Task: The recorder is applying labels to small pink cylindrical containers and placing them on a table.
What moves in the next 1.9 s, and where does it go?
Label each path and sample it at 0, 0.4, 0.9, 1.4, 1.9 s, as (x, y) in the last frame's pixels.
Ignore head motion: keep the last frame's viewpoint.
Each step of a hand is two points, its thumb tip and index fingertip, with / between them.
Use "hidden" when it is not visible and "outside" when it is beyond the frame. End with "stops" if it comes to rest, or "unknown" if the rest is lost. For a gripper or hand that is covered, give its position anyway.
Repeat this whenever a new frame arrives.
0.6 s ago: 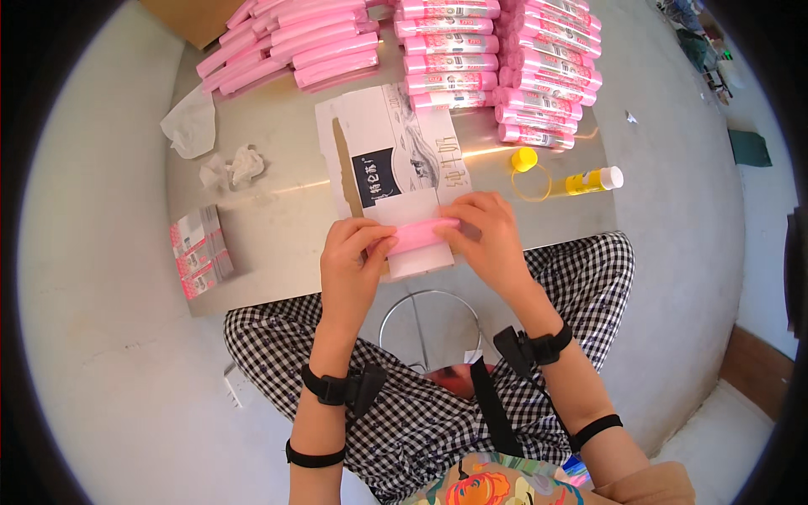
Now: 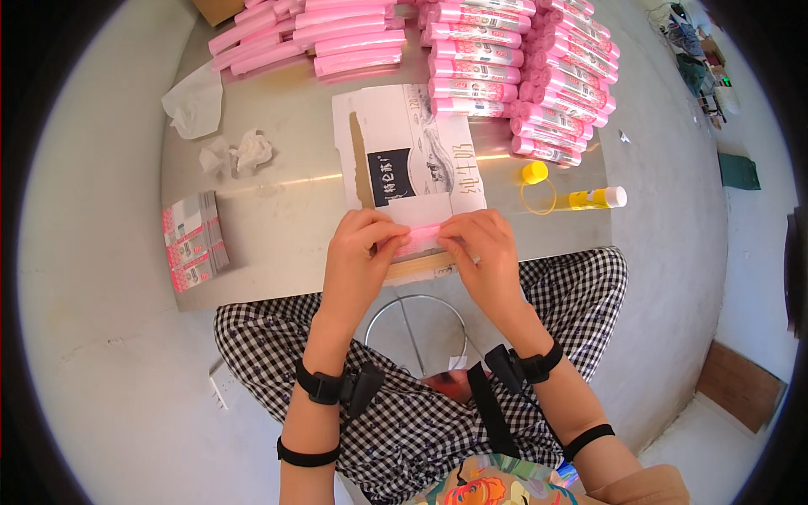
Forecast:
pink cylindrical roll: (420, 237) (422, 234) (420, 232) (418, 228) (414, 220)
left hand: (400, 240)/(402, 230) (406, 235)/(402, 226) (400, 225)/(395, 219) (400, 244)/(407, 219) (413, 250)/(425, 246)
right hand: (447, 243)/(451, 238) (445, 228)/(447, 224) (440, 245)/(432, 225) (441, 238)/(433, 216) (433, 227)/(425, 207)

